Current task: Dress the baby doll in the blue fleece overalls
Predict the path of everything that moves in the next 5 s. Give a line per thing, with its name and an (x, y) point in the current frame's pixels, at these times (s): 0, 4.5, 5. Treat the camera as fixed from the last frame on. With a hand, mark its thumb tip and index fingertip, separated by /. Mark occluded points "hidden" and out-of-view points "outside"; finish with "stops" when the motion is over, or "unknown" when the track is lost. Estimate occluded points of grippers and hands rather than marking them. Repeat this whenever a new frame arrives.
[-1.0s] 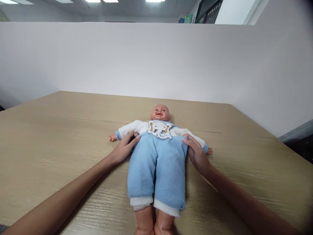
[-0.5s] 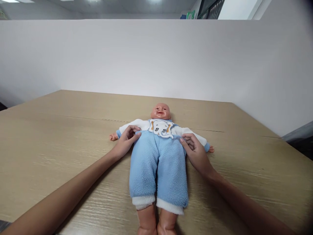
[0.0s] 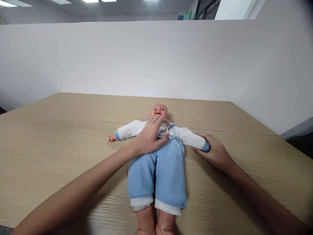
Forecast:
baby doll in blue fleece overalls: (159, 153) hidden (140, 144)
right hand: (194, 146)/(195, 135) (177, 158)/(188, 166) (177, 157)/(188, 166)

